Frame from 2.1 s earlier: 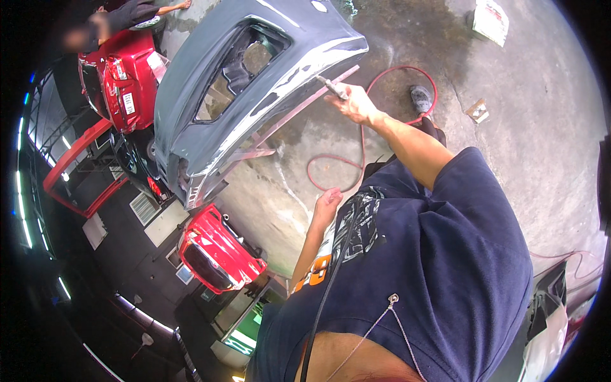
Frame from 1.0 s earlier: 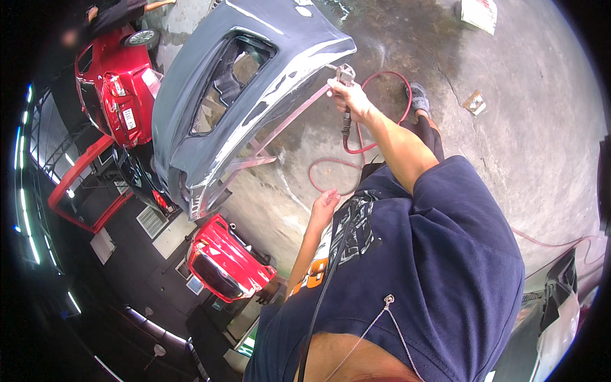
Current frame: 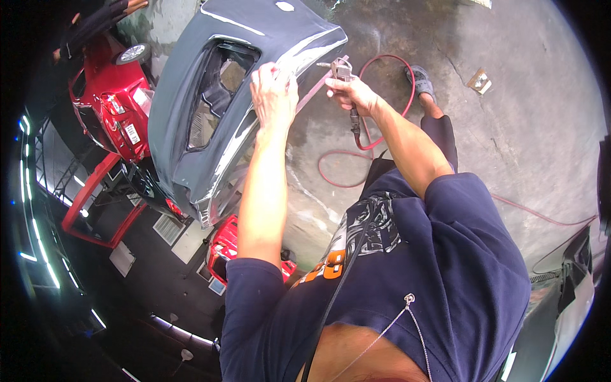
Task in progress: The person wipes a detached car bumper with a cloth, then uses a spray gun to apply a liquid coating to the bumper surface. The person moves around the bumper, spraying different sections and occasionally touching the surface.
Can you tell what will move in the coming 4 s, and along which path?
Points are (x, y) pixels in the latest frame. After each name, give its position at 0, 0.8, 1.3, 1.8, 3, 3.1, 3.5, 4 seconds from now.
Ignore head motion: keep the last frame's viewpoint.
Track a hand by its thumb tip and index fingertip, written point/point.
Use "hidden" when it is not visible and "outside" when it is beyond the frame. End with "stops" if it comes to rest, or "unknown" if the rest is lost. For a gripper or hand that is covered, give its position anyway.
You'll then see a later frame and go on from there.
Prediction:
metal air spray gun: (343, 76) (339, 65) (337, 58) (342, 58) (348, 59) (348, 64) (343, 101) (360, 96)
red air hose: (370, 143) (386, 139) (380, 125) (379, 126) (392, 121) (392, 126) (376, 103) (373, 85)
left hand: (294, 82)/(290, 71) (294, 75)/(291, 48) (294, 79)/(293, 53) (293, 82)/(298, 68) (295, 89)/(296, 63) (298, 86)/(299, 60) (299, 92)/(300, 61) (306, 89)/(306, 57)
right hand: (328, 82)/(330, 84) (321, 67)/(331, 79) (321, 65)/(334, 74) (328, 66)/(340, 75) (331, 68)/(340, 78) (331, 75)/(339, 84) (335, 114)/(338, 112) (351, 107)/(357, 109)

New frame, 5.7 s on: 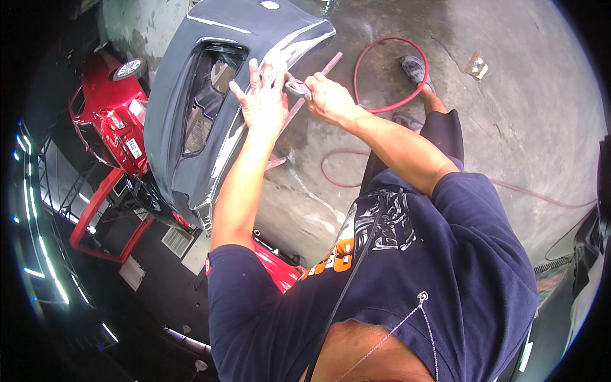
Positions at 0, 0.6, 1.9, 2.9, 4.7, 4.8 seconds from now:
metal air spray gun: (299, 88) (299, 76) (315, 70) (316, 72) (321, 78) (321, 78)
red air hose: (377, 110) (379, 108) (394, 101) (393, 97) (399, 101) (399, 101)
left hand: (281, 99)/(280, 69) (279, 95)/(279, 62) (287, 84)/(290, 56) (282, 47)/(280, 38) (287, 57)/(279, 47) (287, 58)/(279, 48)
right hand: (308, 97)/(309, 88) (308, 86)/(309, 79) (324, 80)/(324, 72) (328, 80)/(327, 73) (335, 86)/(332, 78) (335, 86)/(332, 78)

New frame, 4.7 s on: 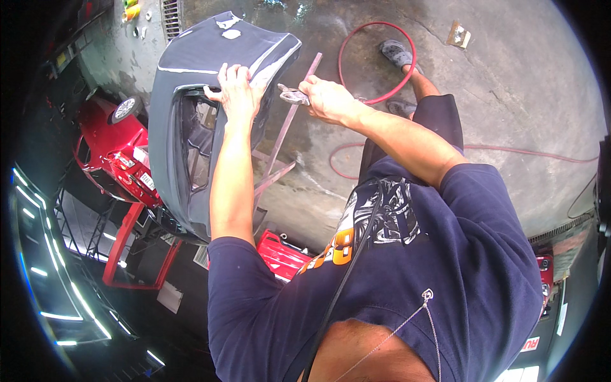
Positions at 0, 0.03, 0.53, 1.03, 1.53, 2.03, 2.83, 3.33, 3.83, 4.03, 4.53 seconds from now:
metal air spray gun: (295, 96) (295, 97) (297, 96) (300, 95) (297, 96) (297, 101) (292, 99) (311, 84) (293, 117) (291, 131) (273, 123)
red air hose: (376, 100) (376, 100) (376, 99) (376, 100) (376, 98) (374, 101) (375, 104) (390, 97) (373, 101) (367, 101) (359, 103)
left hand: (259, 83)/(249, 76) (260, 84)/(249, 77) (259, 81)/(252, 78) (261, 83)/(252, 81) (259, 81)/(250, 79) (266, 109)/(249, 92) (272, 105)/(259, 78) (284, 92)/(282, 65) (262, 149)/(254, 123) (264, 147)/(256, 120) (265, 126)/(261, 95)
right hand: (310, 101)/(306, 93) (310, 101)/(306, 93) (310, 100)/(306, 93) (311, 100)/(309, 94) (310, 101)/(308, 94) (310, 105)/(306, 98) (301, 105)/(301, 97) (319, 91)/(319, 84) (307, 121)/(304, 114) (304, 135)/(300, 125) (287, 127)/(282, 118)

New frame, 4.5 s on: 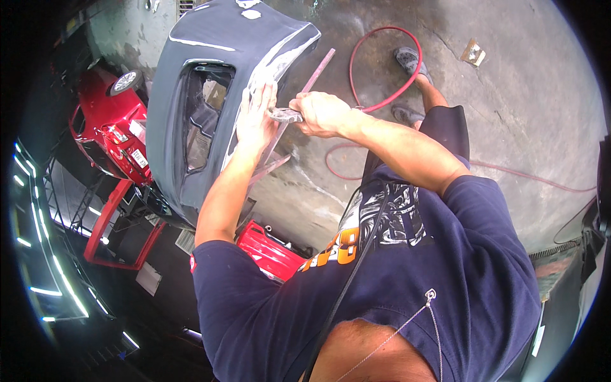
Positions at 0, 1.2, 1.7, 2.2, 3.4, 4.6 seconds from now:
metal air spray gun: (285, 115) (320, 64) (309, 83) (356, 75) (296, 146) (291, 119)
red air hose: (376, 107) (408, 96) (397, 109) (426, 110) (379, 134) (382, 138)
left hand: (273, 116)/(274, 84) (281, 80)/(289, 56) (281, 95)/(281, 65) (308, 58)/(316, 40) (259, 147)/(256, 120) (260, 127)/(265, 101)
right hand: (300, 120)/(295, 111) (323, 72)/(325, 73) (316, 92)/(319, 94) (361, 85)/(361, 84) (302, 151)/(304, 145) (295, 130)/(299, 124)

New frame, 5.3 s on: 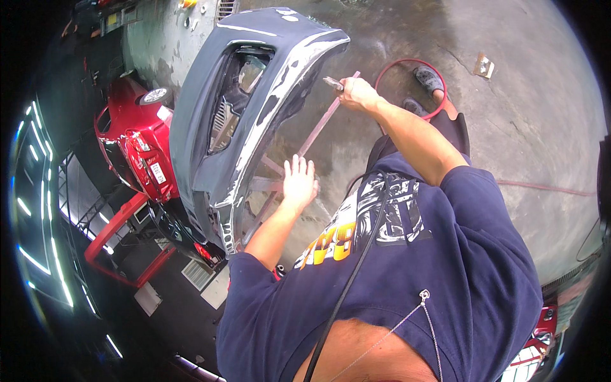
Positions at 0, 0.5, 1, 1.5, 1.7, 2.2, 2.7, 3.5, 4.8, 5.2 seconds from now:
metal air spray gun: (335, 84) (325, 91) (326, 101) (339, 60) (332, 66) (329, 72) (352, 57) (358, 43) (341, 143) (443, 90)
red air hose: (426, 117) (419, 114) (414, 113) (369, 125) (367, 123) (367, 124) (370, 120) (368, 120) (307, 146) (325, 160)
left hand: (315, 182)/(309, 160) (338, 196)/(328, 182) (344, 199)/(334, 188) (348, 194)/(338, 183) (349, 192)/(338, 182) (353, 192)/(342, 184) (357, 199)/(346, 193) (369, 197)/(359, 193) (378, 156)/(364, 138) (436, 152)/(428, 143)
right hand: (340, 93)/(340, 93) (330, 100)/(332, 99) (334, 106)/(334, 102) (338, 68)/(343, 68) (330, 71)/(337, 71) (331, 77)/(336, 78) (354, 65)/(357, 65) (352, 56)/(363, 55) (342, 154)/(331, 142) (435, 85)/(420, 56)

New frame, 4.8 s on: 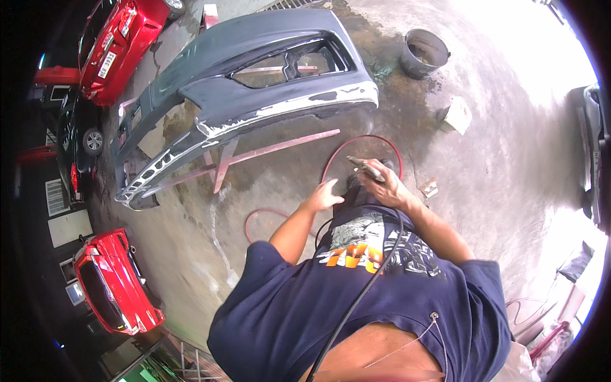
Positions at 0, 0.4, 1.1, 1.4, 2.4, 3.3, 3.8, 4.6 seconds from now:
metal air spray gun: (368, 170) (455, 181) (478, 273) (503, 295) (540, 313) (547, 329) (554, 321) (518, 323)
red air hose: (336, 153) (337, 174) (405, 243) (453, 263) (534, 298) (545, 322) (556, 314) (571, 292)
left hand: (343, 201)/(336, 181) (419, 215)/(413, 208) (455, 279)/(451, 266) (485, 304)/(480, 295) (536, 304)/(533, 303) (546, 324)/(543, 324) (556, 315)/(555, 315) (577, 292)/(577, 290)
right hand: (363, 178)/(358, 164) (465, 175)/(458, 158) (419, 313)/(418, 312) (423, 320)/(419, 319) (541, 313)/(541, 308) (549, 331)/(550, 325) (553, 326)/(556, 319) (521, 323)/(518, 321)

